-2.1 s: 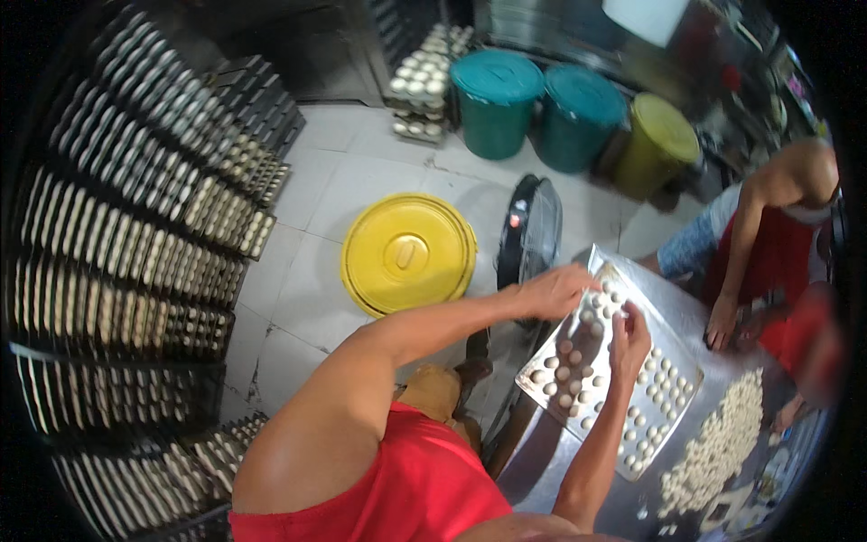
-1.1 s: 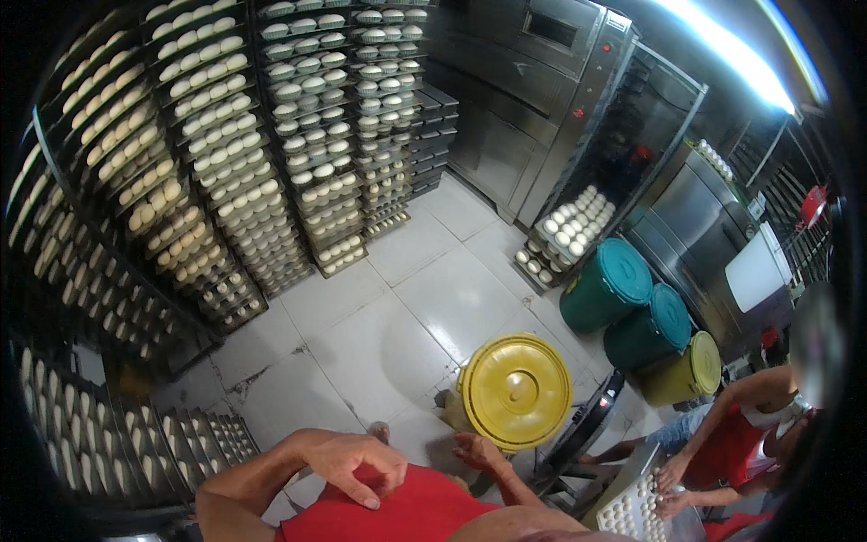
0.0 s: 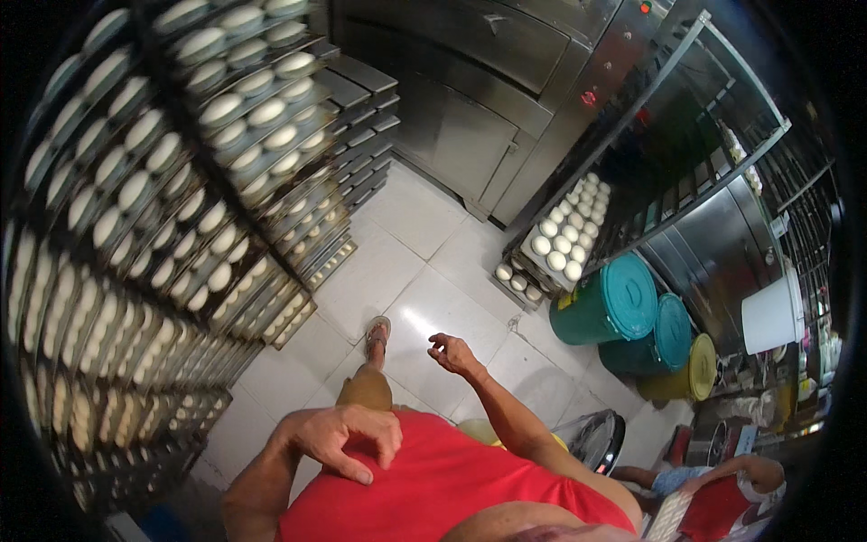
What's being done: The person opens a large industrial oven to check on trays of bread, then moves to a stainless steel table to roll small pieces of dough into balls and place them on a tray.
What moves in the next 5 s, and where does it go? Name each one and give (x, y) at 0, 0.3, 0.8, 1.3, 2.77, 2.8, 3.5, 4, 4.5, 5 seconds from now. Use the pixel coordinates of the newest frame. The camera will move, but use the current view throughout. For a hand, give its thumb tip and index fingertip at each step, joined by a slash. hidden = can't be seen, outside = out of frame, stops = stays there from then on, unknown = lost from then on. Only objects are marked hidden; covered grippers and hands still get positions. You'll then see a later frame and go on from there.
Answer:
steel oven door: (481, 33) (481, 33) (481, 33) (487, 42) (460, 42) (454, 43) (450, 51) (452, 50) (456, 46) (467, 45)
left hand: (369, 485)/(385, 469) (385, 275)/(411, 265) (465, 51)/(470, 55) (472, 23)/(478, 26) (446, 50)/(447, 56) (444, 52)/(445, 58) (442, 61)/(442, 66) (439, 59)/(440, 62) (437, 56)/(440, 59) (435, 54)/(439, 55)
right hand: (431, 351)/(433, 340) (487, 372)/(494, 370) (486, 296)/(484, 296) (526, 276)/(524, 283) (488, 272)/(487, 272) (485, 271)/(485, 270) (494, 252)/(489, 254) (492, 242)/(491, 243) (484, 246)/(486, 248) (566, 154)/(561, 168)

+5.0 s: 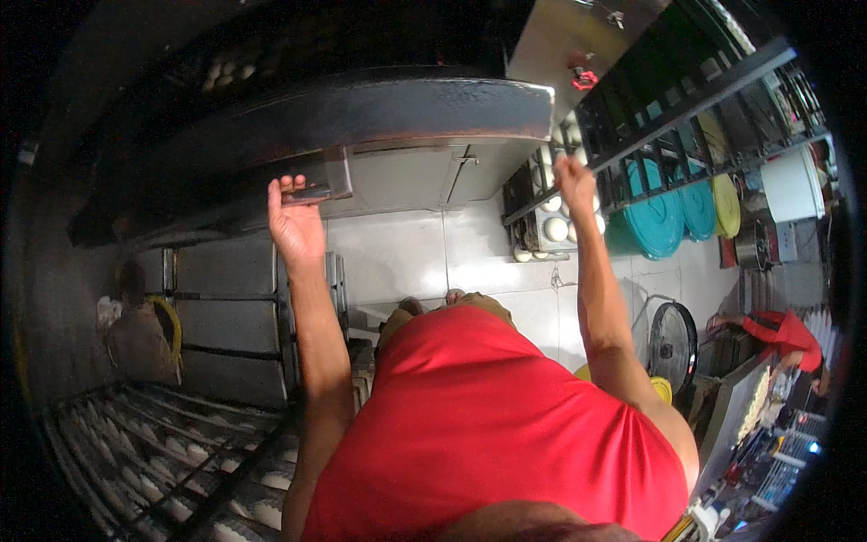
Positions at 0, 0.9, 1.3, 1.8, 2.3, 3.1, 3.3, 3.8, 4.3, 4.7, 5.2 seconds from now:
steel oven door: (309, 142) (247, 167) (241, 160) (231, 161) (195, 142) (364, 73) (447, 97) stops
left hand: (270, 187)/(278, 183) (279, 190)/(287, 185) (280, 189)/(282, 182) (281, 187)/(281, 180) (261, 145)/(270, 148) (224, 71)/(242, 60) (321, 121)/(336, 128) (537, 431)/(538, 420) (598, 512)/(583, 507) (607, 524)/(590, 521) (621, 538)/(613, 534)
right hand: (558, 157)/(556, 172) (619, 14)/(618, 27) (625, 13)/(613, 27) (636, 23)/(622, 19) (631, 25)/(613, 25) (520, 410)/(519, 415) (516, 406)/(515, 406) (553, 471)/(550, 471) (486, 495)/(478, 494) (527, 502)/(524, 500) (549, 533)/(545, 531)

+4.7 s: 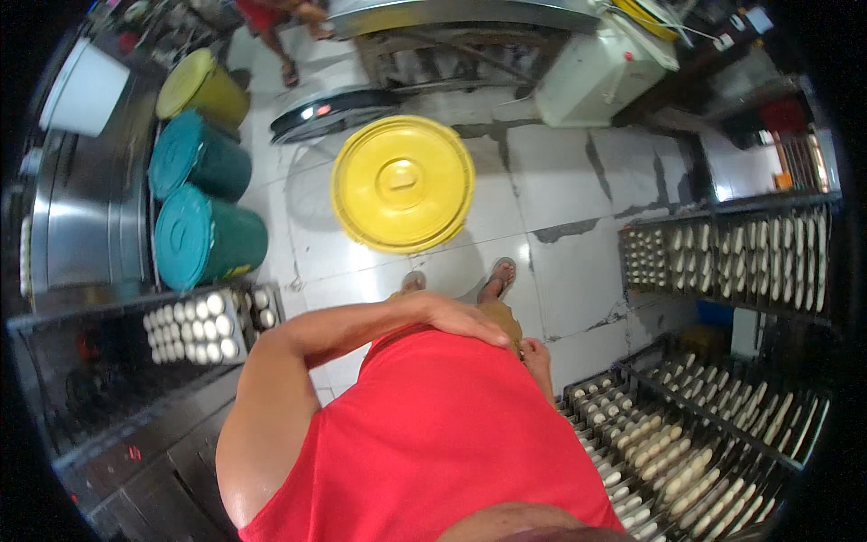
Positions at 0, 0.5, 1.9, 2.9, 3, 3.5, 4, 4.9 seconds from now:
left hand: (501, 346)/(506, 347) (591, 243)/(587, 240) (447, 4)/(440, 1) (478, 7)/(469, 5) outside outside stops
right hand: (522, 341)/(522, 340) (608, 259)/(606, 262) outside (535, 10)/(535, 4) outside outside (503, 4)/outside outside

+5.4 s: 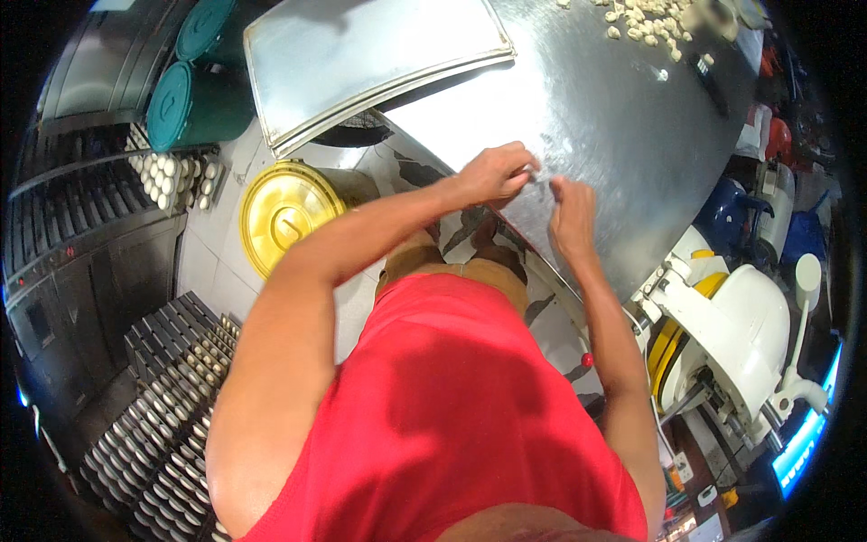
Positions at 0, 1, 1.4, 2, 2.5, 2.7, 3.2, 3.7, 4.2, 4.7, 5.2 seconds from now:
small dough ball: (526, 171) (480, 153) (283, 120) stops
small dough ball: hidden (561, 173) (303, 108) (291, 111) stops
small dough ball: hidden hidden hidden hidden hidden (605, 31) (583, 151) hidden hidden hidden hidden
left hand: (525, 173)/(537, 167) (485, 161)/(491, 141) (301, 122)/(290, 112) (292, 134)/(275, 114) (346, 162)/(339, 146) (408, 165)/(404, 148) (478, 145)/(464, 140) (474, 119)/(474, 96) (496, 125)/(495, 113) (532, 118)/(539, 102) (525, 118)/(528, 105)
right hand: (566, 196)/(559, 178) (558, 177)/(560, 165) (310, 112)/(307, 98) (296, 124)/(297, 97) (573, 16)/(568, 3) (603, 32)/(603, 24) (561, 161)/(565, 151) (548, 200)/(550, 179) (576, 184)/(576, 163) (577, 151)/(575, 137) (552, 146)/(545, 135)

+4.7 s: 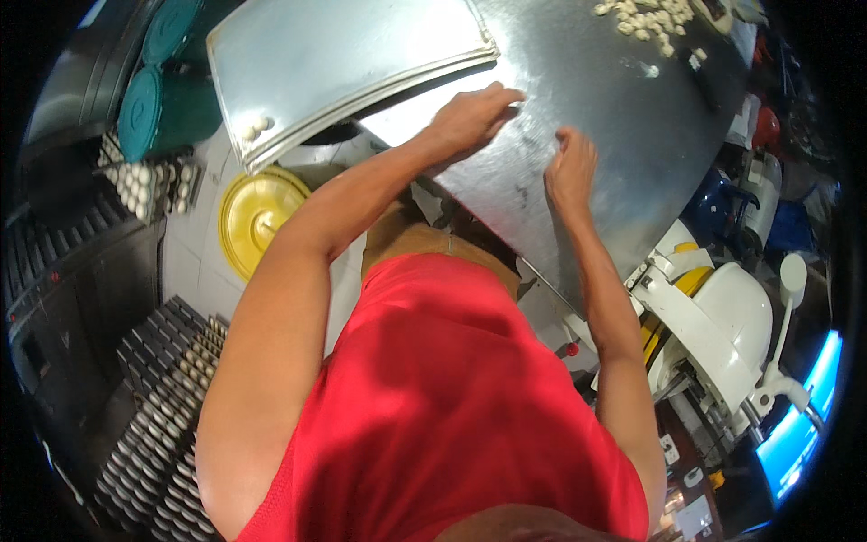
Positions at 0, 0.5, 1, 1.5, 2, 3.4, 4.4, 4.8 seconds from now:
small dough ball: hidden hidden (497, 150) (458, 144) (291, 111) (278, 111) stops
small dough ball: hidden hidden hidden (547, 168) (303, 98) (293, 102) stops
left hand: (513, 117)/(520, 100) (506, 117)/(508, 103) (501, 154)/(505, 149) (461, 151)/(469, 133) (302, 114)/(294, 95) (455, 173)/(455, 161) (507, 134)/(508, 130) (522, 135)/(535, 113)
right hand: (560, 148)/(557, 134) (533, 144)/(526, 133) (542, 179)/(535, 169) (551, 177)/(549, 162) (314, 105)/(310, 88) outside (539, 129)/(543, 113) (545, 137)/(543, 106)

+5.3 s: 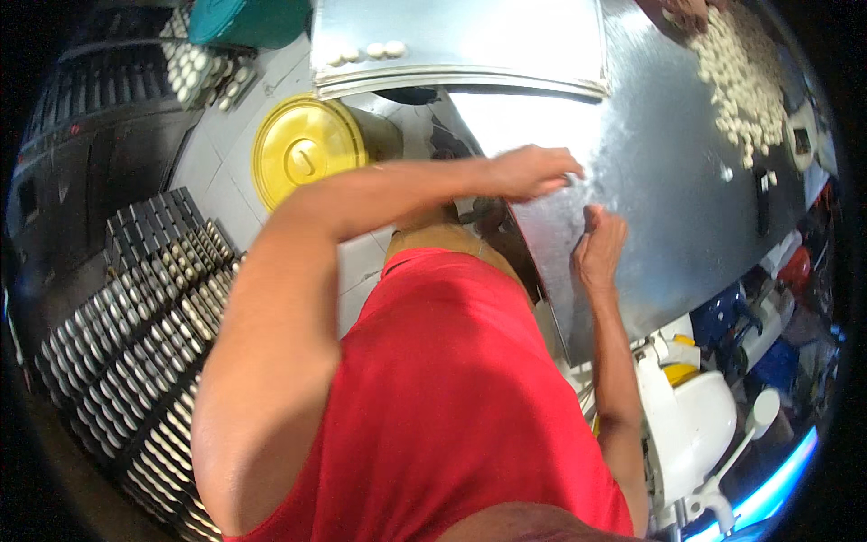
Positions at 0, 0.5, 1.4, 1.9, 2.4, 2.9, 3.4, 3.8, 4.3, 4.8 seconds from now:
small dough ball: hidden (559, 144) (591, 149) (441, 58) (437, 49) (433, 47) stops
small dough ball: hidden hidden hidden (509, 95) (457, 46) stops
small dough ball: hidden hidden (672, 161) (672, 161) (672, 161) (678, 167) (639, 170) (624, 164) (604, 158) (584, 178)
left hand: (562, 180)/(579, 172) (558, 152)/(568, 144) (589, 160)/(598, 153) (458, 68)/(458, 40) (445, 53)/(450, 26) (477, 91)/(480, 63) (607, 168)/(605, 153) (570, 164)/(563, 148) (597, 168)/(594, 151) (576, 186)/(587, 172)
right hand: (601, 225)/(599, 201) (622, 213)/(620, 192) (620, 198)/(622, 180) (515, 102)/(524, 86) (464, 53)/(467, 36) (674, 165)/(685, 156) (625, 169)/(637, 149) (632, 211)/(637, 199) (620, 192)/(628, 167) (607, 215)/(606, 194)

